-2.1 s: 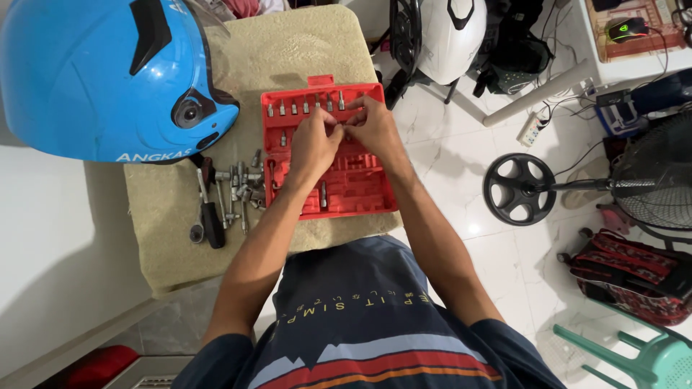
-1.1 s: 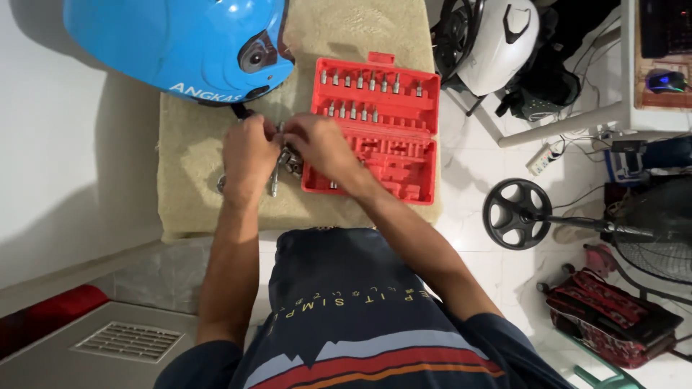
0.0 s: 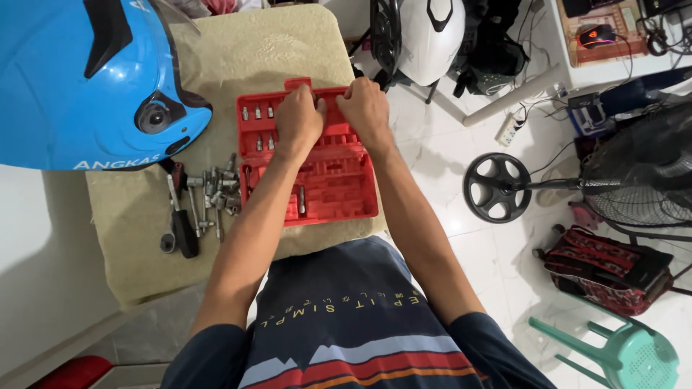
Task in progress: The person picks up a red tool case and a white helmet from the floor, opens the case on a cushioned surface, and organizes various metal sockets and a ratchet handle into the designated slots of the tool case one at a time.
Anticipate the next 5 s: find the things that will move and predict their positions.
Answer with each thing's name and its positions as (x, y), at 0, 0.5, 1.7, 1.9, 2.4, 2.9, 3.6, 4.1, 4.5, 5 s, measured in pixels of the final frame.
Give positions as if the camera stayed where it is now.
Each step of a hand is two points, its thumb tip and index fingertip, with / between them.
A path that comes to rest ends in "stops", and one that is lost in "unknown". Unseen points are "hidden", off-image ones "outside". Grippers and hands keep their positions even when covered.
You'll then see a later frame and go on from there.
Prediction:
small chrome bit socket: (288, 101) (288, 101) (288, 101) (288, 101) (288, 101) (288, 101) (288, 101) (288, 101) (282, 106) (276, 113)
left hand: (323, 100)/(309, 101) (286, 103)/(278, 110) (306, 124)/(294, 121) (303, 124)/(292, 125) (305, 117)/(290, 115) (203, 149)/(194, 152) (174, 157)/(168, 161) (277, 114)/(267, 114) (300, 105)/(286, 108) (279, 98)/(273, 101)
right hand: (339, 98)/(350, 100) (327, 97)/(332, 100) (314, 120)/(326, 120) (311, 123)/(321, 124) (316, 113)/(323, 113) (232, 142)/(237, 136) (196, 136)/(196, 122) (298, 99)/(305, 98) (305, 103)/(316, 100) (310, 90)/(315, 94)

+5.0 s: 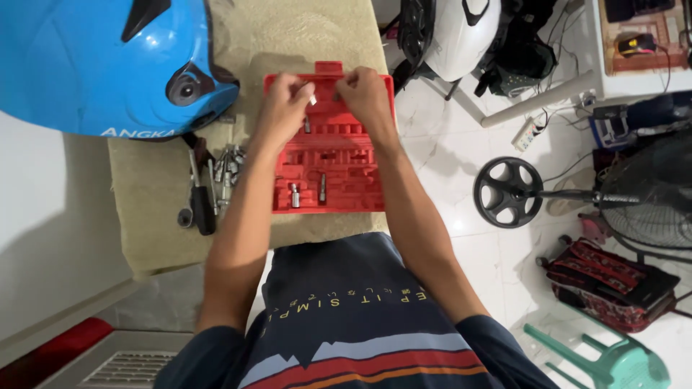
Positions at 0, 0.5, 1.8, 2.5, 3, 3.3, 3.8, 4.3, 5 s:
small chrome bit socket: (293, 84) (293, 84) (293, 84) (293, 84) (310, 89) (320, 92) (337, 96) (339, 82) hidden
left hand: (310, 87)/(304, 91) (249, 145)/(237, 144) (291, 106)/(279, 107) (255, 148)/(249, 151) (292, 125)/(286, 122) (318, 91)/(314, 82) (322, 97)/(316, 83) (321, 82)/(312, 78) (292, 126)/(287, 124)
right hand: (340, 83)/(344, 87) (267, 140)/(272, 134) (299, 110)/(313, 107) (331, 90)/(329, 90) (312, 94)/(314, 93) (323, 82)/(336, 84) (340, 85)/(343, 89) (346, 73)/(348, 73) (335, 110)/(334, 105)

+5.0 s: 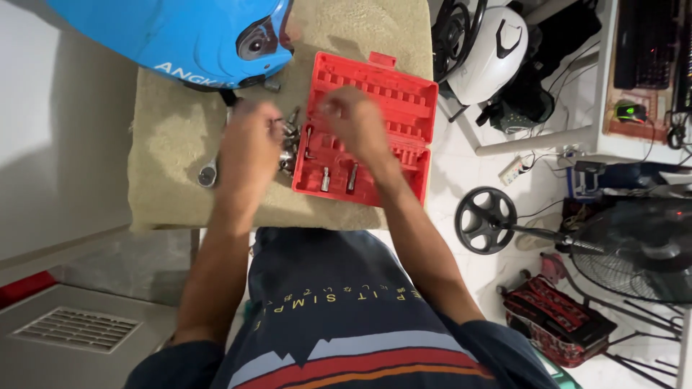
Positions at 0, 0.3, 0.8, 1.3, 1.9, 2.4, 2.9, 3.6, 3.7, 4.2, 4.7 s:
chrome universal joint socket: (325, 179) (325, 179) (325, 179) (325, 179) (325, 179) (325, 179) (325, 179) (325, 179) (325, 179) (325, 179) (234, 201)
left hand: (279, 120)/(274, 118) (341, 106)/(340, 103) (348, 105)/(338, 102) (347, 104)/(337, 104) (320, 97)/(312, 96) (245, 143)/(228, 142) (306, 116)/(308, 114) (243, 134)/(235, 136) (234, 143)/(225, 147) (215, 164)/(206, 147) (212, 168)/(208, 155)
right hand: (324, 108)/(323, 103) (354, 102)/(363, 105) (358, 107)/(365, 107) (353, 104)/(361, 108) (342, 100)/(343, 105) (259, 151)/(263, 144) (324, 119)/(317, 105) (312, 125)/(309, 115) (296, 145)/(293, 138) (239, 193)/(239, 172) (240, 199)/(239, 183)

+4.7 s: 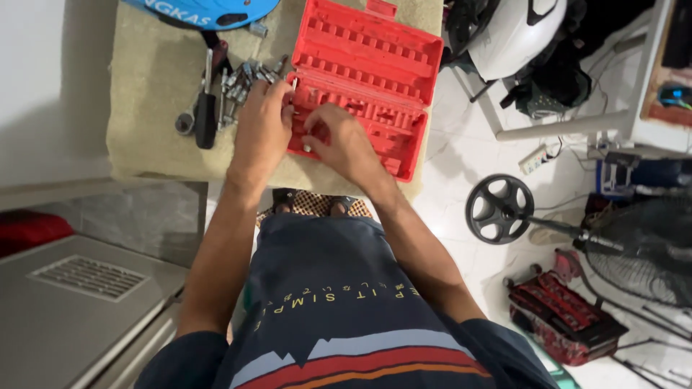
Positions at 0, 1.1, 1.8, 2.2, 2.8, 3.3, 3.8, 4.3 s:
chrome universal joint socket: (307, 143) (370, 107) (362, 111) (369, 142) (371, 143) (367, 144) (368, 145) hidden
short metal extension bar: (450, 160) (450, 160) (450, 160) (450, 160) (450, 160) (450, 160) (450, 160) (437, 149)
left hand: (290, 106)/(290, 91) (376, 120)/(378, 106) (369, 119)/(370, 108) (365, 140)/(365, 128) (373, 147)/(363, 138) (369, 145)/(359, 138) (368, 148)/(358, 140) (379, 150)/(377, 138)
right hand: (307, 144)/(311, 127) (412, 140)/(411, 124) (386, 114)/(384, 103) (386, 138)/(381, 133) (384, 130)/(387, 121) (376, 130)/(377, 125) (385, 125)/(384, 120) (403, 159)/(407, 138)

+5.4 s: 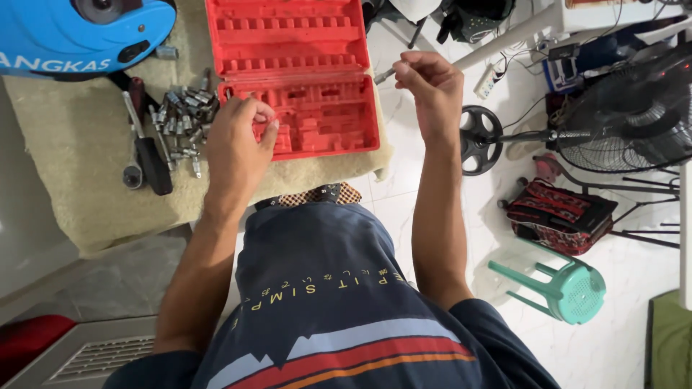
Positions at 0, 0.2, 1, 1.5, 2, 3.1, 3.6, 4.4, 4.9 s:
black-handled socket driver: (147, 150) (147, 150) (147, 150) (147, 150) (147, 150) (147, 150) (147, 150) (265, 99) (295, 110)
chrome universal joint socket: hidden hidden hidden (293, 137) (293, 137) (310, 132) hidden hidden hidden
short metal extension bar: (387, 73) (373, 106) (363, 125) (291, 125) (280, 128) (269, 137) (270, 136) hidden hidden
left hand: (275, 122)/(266, 117) (275, 120)/(266, 116) (263, 111)/(253, 105) (223, 103)/(217, 97) (283, 132)/(274, 117) (283, 144)/(272, 131) (286, 148)/(277, 136) (273, 116)/(258, 90) (299, 116)/(270, 74)
right hand: (401, 68)/(404, 57) (381, 95)/(380, 83) (367, 112)/(364, 103) (305, 109)/(301, 101) (296, 104)/(294, 98) (315, 131)/(317, 112) (319, 130)/(328, 120) (304, 145)/(298, 134) (299, 138)/(304, 106)

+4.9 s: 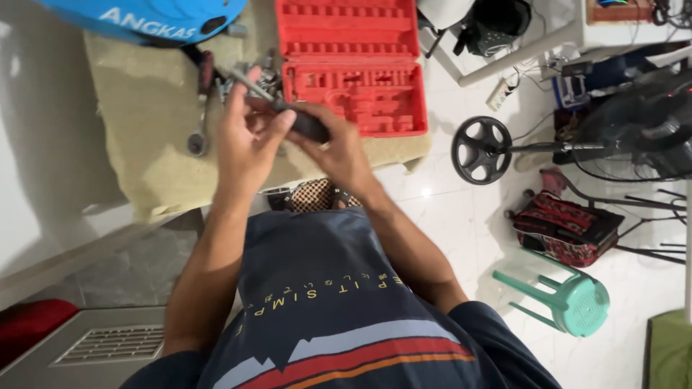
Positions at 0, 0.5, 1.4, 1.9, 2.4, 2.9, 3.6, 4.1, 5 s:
ratchet wrench with dark red grip: (201, 104) (201, 104) (201, 104) (201, 104) (201, 104) (208, 81) (273, 98) (434, 103) (441, 109)
black-handled socket driver: (284, 109) (349, 113) (359, 121) (352, 119) (323, 101) (244, 92) (275, 104) (289, 124) (289, 124)
left hand: (289, 116)/(259, 74) (328, 111)/(325, 107) (309, 121)/(303, 109) (312, 121)/(304, 114) (283, 95)/(284, 84) (219, 121)/(202, 97) (218, 120)/(213, 114) (379, 94)/(378, 98) (362, 104)/(365, 89)
right hand: (289, 137)/(294, 106) (369, 130)/(363, 102) (369, 135)/(363, 120) (365, 130)/(357, 118) (331, 120)/(325, 93) (261, 112)/(256, 79) (283, 120)/(283, 99) (423, 114)/(424, 88) (414, 126)/(414, 106)

